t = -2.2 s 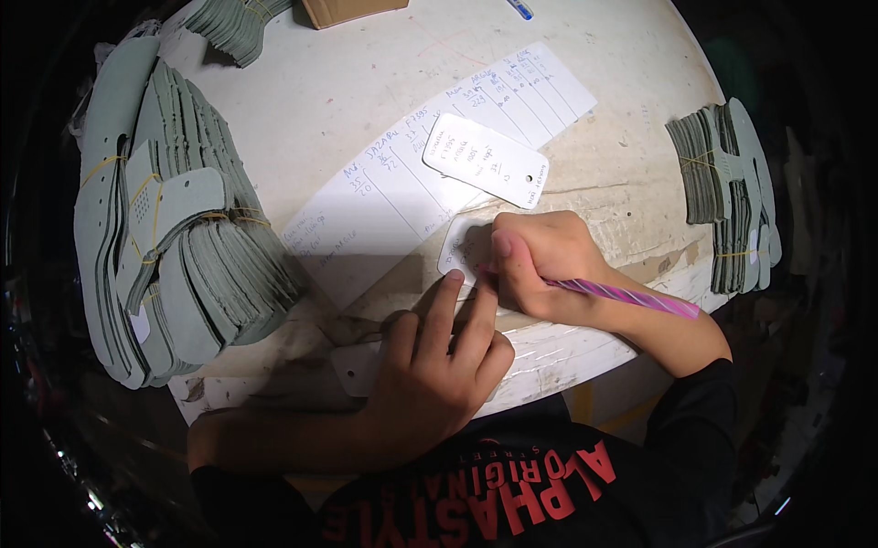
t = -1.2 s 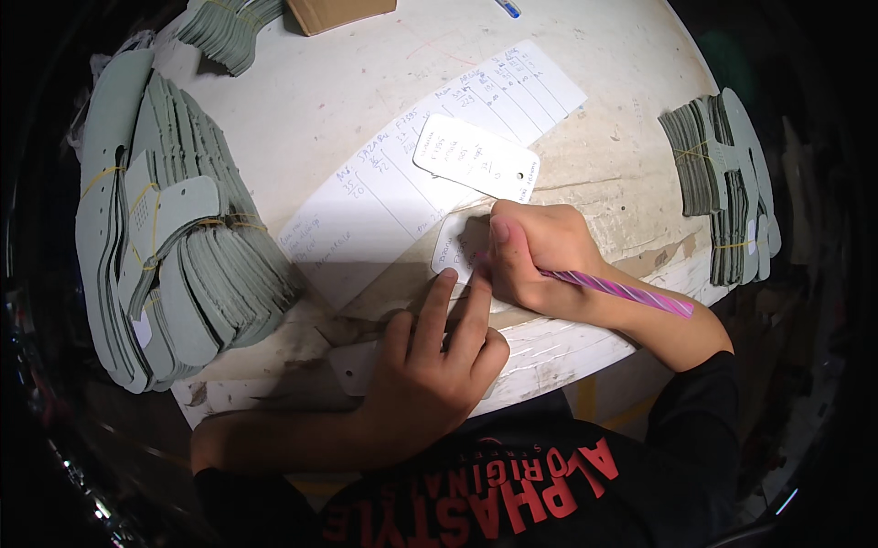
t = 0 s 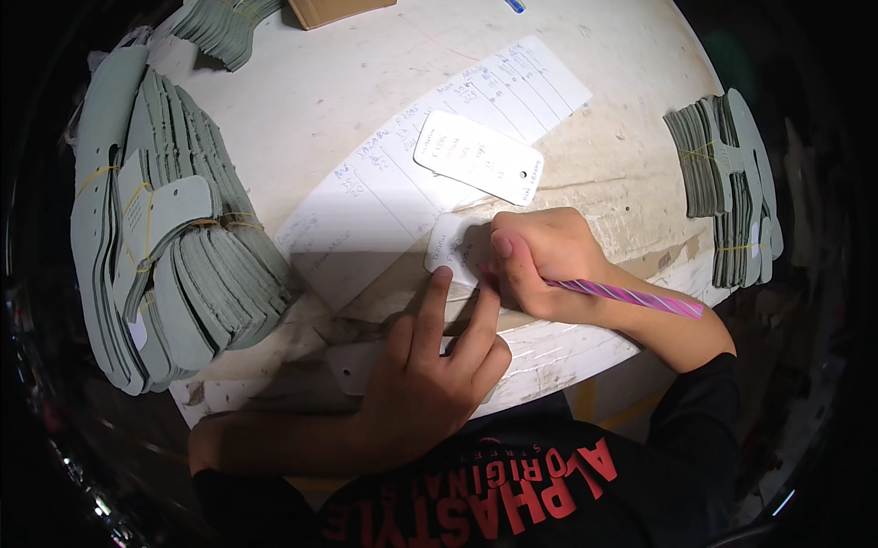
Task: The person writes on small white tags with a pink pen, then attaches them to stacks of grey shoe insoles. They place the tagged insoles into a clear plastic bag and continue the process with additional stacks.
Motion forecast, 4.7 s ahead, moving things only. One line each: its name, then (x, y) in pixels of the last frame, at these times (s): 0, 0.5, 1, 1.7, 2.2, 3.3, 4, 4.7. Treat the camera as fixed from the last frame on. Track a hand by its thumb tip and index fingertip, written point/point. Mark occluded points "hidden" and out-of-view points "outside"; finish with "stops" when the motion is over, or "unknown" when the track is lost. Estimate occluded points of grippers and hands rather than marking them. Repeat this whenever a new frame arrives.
pink striped pen: (604, 290) (605, 289) (605, 287) (608, 284) (584, 297) (537, 258) (543, 166) (668, 186)
white handwritten tag: (475, 253) (476, 252) (476, 252) (476, 253) (456, 255) (436, 242) (455, 231) (465, 239)
left hand: (475, 350)/(459, 344) (470, 346)/(461, 344) (470, 347)/(462, 346) (472, 343)/(462, 344) (460, 346)/(456, 349) (423, 336)/(429, 313) (451, 313)/(447, 299) (473, 338)/(460, 336)
right hand: (484, 246)/(496, 261) (483, 240)/(495, 254) (488, 234)/(502, 253) (497, 214)/(508, 245) (476, 251)/(492, 262) (461, 228)/(477, 237) (481, 139)/(490, 205) (623, 100)/(591, 151)

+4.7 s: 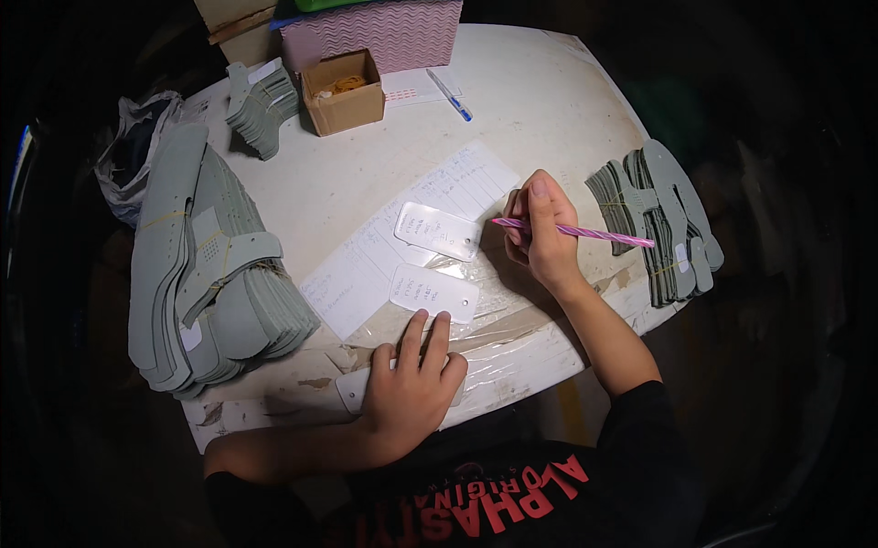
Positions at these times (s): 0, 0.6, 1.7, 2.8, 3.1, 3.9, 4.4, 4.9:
pink striped pen: (573, 232) (527, 298) (528, 296) (549, 258) (550, 288) (527, 301) (528, 297) (531, 294)
white handwritten tag: (435, 293) (432, 293) (432, 293) (410, 289) stops
right hand: (532, 179)/(515, 219) (447, 275)/(462, 294) (444, 276)/(460, 293) (498, 220)/(500, 263) (479, 256)/(487, 286) (440, 285)/(457, 297) (440, 277)/(455, 290) (449, 270)/(463, 288)

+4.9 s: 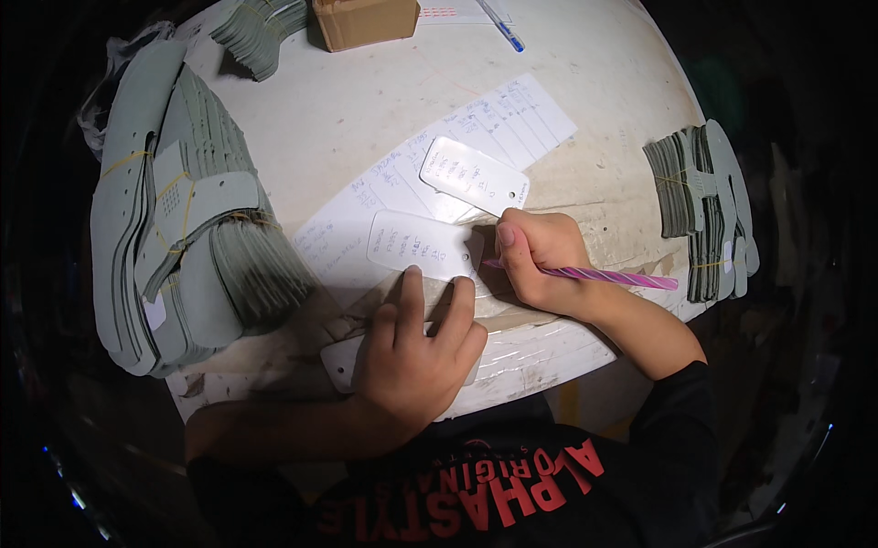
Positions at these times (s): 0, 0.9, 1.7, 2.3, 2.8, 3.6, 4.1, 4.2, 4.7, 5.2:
pink striped pen: (583, 274) (579, 271) (578, 265) (586, 241) (498, 277) (679, 307) (676, 306) (673, 305) (678, 313) (687, 373)
white handwritten tag: (425, 245) (425, 246) (425, 248) (424, 246) (436, 244) (684, 238) (684, 246) (679, 245) (692, 252) (681, 320)
small bundle of grey T-shaped shoe pieces: (678, 184) (678, 184) (678, 184) (678, 184) (678, 184) (678, 184) (687, 182) (683, 178) (683, 176) (659, 246)
small pile of blank tags: (348, 364) (348, 364) (348, 364) (348, 364) (423, 395) (517, 460) (604, 505) stops
left hand: (456, 338)/(444, 332) (457, 335)/(443, 329) (454, 336)/(442, 331) (455, 335)/(441, 329) (408, 343)/(409, 331) (448, 286)/(468, 273) (673, 180)/(669, 170) (665, 176)/(659, 169) (657, 169)/(661, 163) (650, 221)/(650, 210)
right hand: (487, 230)/(500, 253) (481, 225)/(494, 246) (483, 217)/(496, 238) (488, 211)/(500, 236) (450, 285)/(455, 229) (664, 264)/(708, 248) (661, 265)/(704, 273) (657, 263)/(703, 271) (670, 273)/(710, 269) (671, 343)/(700, 321)

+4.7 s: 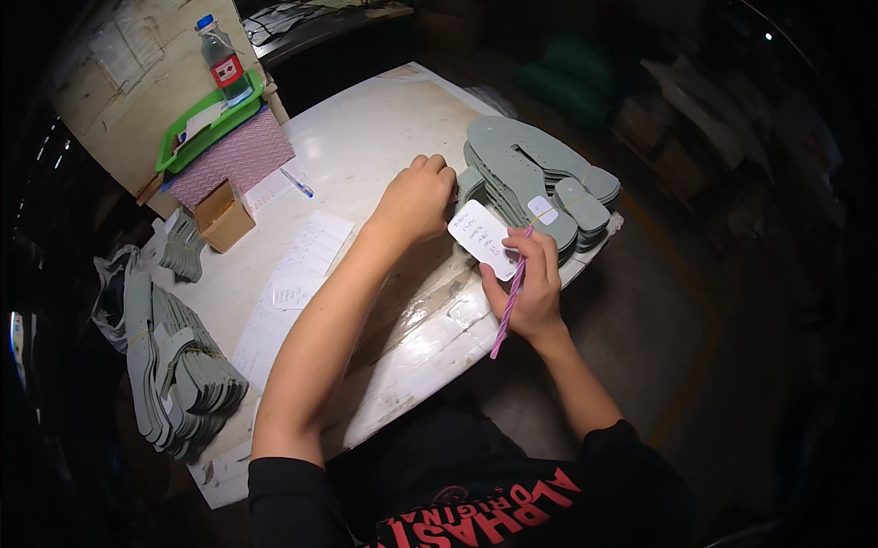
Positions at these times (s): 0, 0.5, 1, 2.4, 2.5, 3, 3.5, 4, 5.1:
pink striped pen: (513, 292) (541, 335) (536, 314) (523, 289) (524, 289) (536, 278) (524, 285) (498, 277) (497, 281)
white handwritten tag: (484, 238) (487, 299) (488, 277) (475, 260) (475, 261) (486, 247) (469, 257) (446, 249) (421, 253)
small bundle of grey T-shaped shoe pieces: (465, 186) (460, 255) (457, 255) (440, 266) (439, 268) (441, 263) (439, 261) (433, 268) (428, 274)
left hand: (440, 200)/(443, 192) (438, 244)/(436, 236) (427, 245)/(427, 241) (416, 254)/(413, 245) (417, 253)/(413, 246) (415, 250)/(414, 247) (416, 244)/(408, 240) (408, 258)/(407, 258) (410, 266)/(404, 255)
right hand: (486, 267)/(508, 238) (499, 321)/(507, 286) (502, 297)/(512, 266) (491, 281)/(485, 249) (492, 281)/(486, 248) (503, 268)/(505, 238) (490, 276)/(486, 246) (463, 272)/(467, 244) (460, 277)/(462, 247)

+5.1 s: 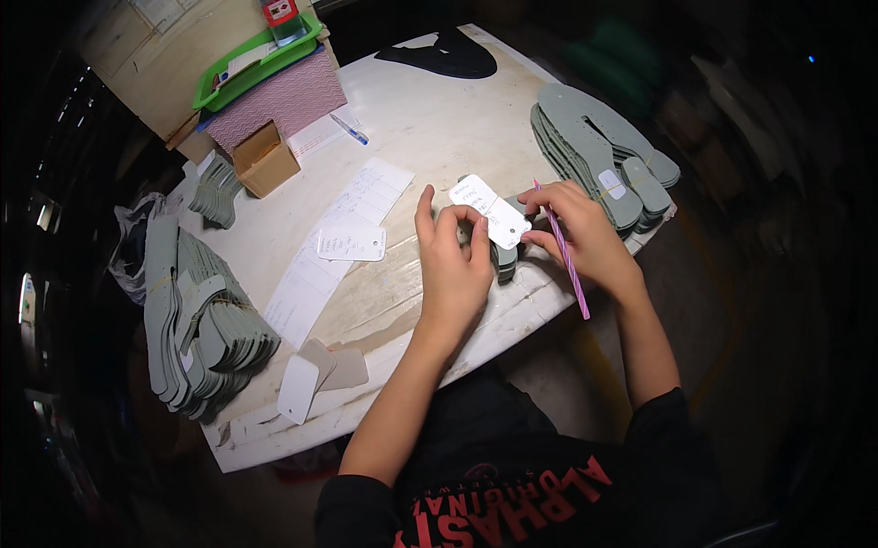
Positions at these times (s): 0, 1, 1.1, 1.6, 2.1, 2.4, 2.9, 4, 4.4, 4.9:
pink striped pen: (564, 249) (550, 297) (564, 302) (659, 305) (690, 293) (690, 279) (675, 265) (667, 319) (477, 287) (375, 231)
white handwritten tag: (351, 244) (438, 233) (507, 246) (646, 241) (679, 230) (677, 218) (663, 206) (645, 184) stops
left hand: (476, 224)/(470, 212) (427, 268)/(447, 184) (482, 278)/(523, 194) (622, 263)/(671, 198) (630, 178)/(627, 168) (640, 179)/(639, 168) (632, 188)/(625, 170) (333, 213)/(334, 206) (316, 282)/(320, 272) (360, 325)/(350, 295)
right hand: (525, 241)/(532, 210) (507, 289)/(526, 243) (519, 289)/(548, 246) (625, 272)/(666, 254) (677, 252)/(698, 248) (678, 240)/(697, 237) (659, 232)/(680, 220) (667, 283)/(652, 257) (418, 233)/(403, 263) (314, 228)/(338, 247)

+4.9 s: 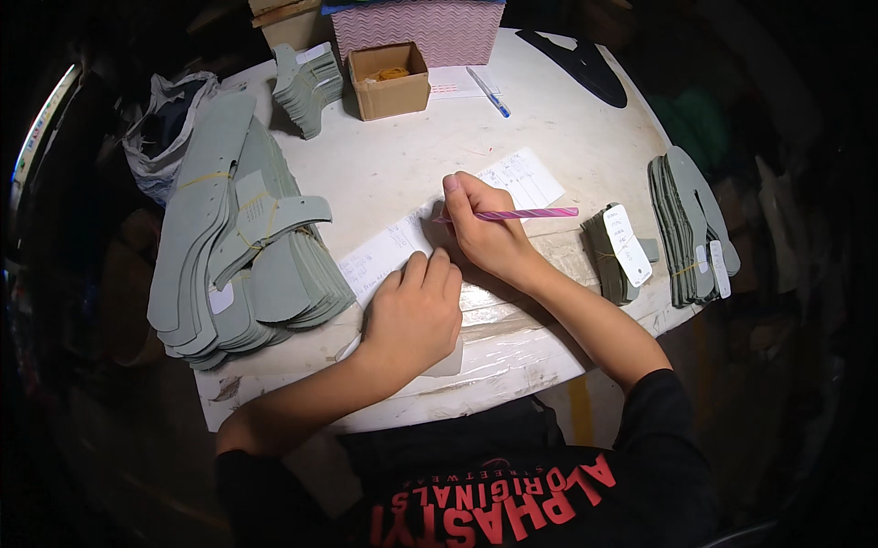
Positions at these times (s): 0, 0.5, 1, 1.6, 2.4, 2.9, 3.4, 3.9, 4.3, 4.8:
pink striped pen: (510, 215) (524, 246) (517, 241) (508, 245) (509, 242) (510, 242) (547, 229) (540, 218) (537, 210) (634, 186)
right hand: (443, 184)/(454, 213) (455, 202)/(460, 224) (448, 201)/(456, 230) (437, 208)/(449, 228) (442, 203)/(452, 225) (444, 202)/(453, 225) (485, 180)/(483, 215) (478, 176)/(476, 208) (482, 167)/(476, 202) (601, 148)/(587, 181)

